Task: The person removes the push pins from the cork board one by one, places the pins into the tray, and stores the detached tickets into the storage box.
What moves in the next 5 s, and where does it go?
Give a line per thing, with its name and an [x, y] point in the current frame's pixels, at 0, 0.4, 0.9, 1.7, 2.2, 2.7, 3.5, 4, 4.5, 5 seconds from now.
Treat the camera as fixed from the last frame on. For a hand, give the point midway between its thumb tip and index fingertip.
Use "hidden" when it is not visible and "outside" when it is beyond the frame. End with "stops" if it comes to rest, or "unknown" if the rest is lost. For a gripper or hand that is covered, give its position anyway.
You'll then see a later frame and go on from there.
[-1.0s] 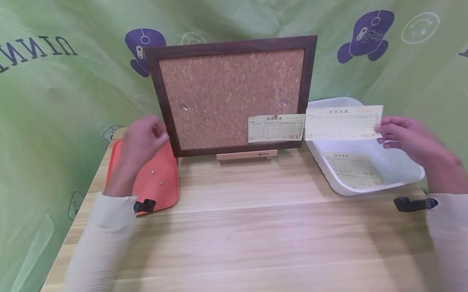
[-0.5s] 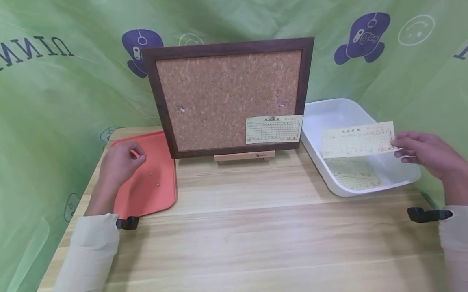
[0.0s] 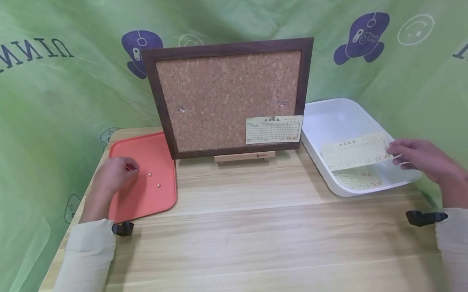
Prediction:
pale yellow paper ticket: [357, 152] [355, 156] [353, 161] [349, 164] [349, 164] [343, 170] stops
left hand: [136, 170] [136, 175] [137, 176] [141, 179] [143, 179] [143, 172] [167, 160] [194, 154] [219, 151] [243, 146]
right hand: [387, 151] [389, 151] [384, 154] [381, 162] [383, 162] [385, 158] [362, 146] [346, 138] [329, 136] [316, 129]

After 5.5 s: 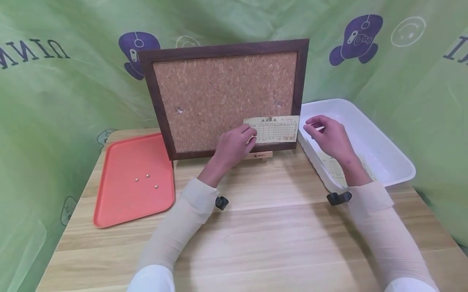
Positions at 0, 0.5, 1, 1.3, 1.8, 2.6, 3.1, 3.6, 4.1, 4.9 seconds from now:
left hand: [255, 136] [269, 123] [270, 118] [270, 117] [270, 117] [269, 118] [268, 119] [270, 120] [269, 122] [259, 127]
right hand: [307, 124] [302, 121] [300, 120] [301, 119] [301, 117] [301, 120] [303, 122] [303, 124] stops

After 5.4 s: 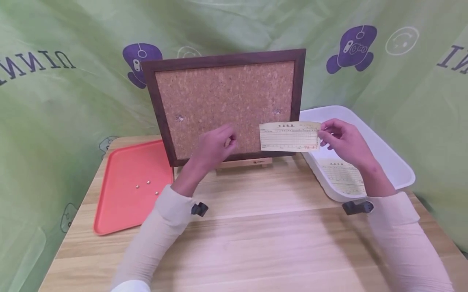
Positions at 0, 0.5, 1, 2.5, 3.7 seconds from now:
pale yellow paper ticket: [290, 136] [314, 135] [331, 138] [340, 157] [343, 170]
left hand: [232, 140] [183, 150] [146, 164] [136, 189] [146, 184]
right hand: [320, 132] [348, 132] [365, 136] [369, 150] [370, 157]

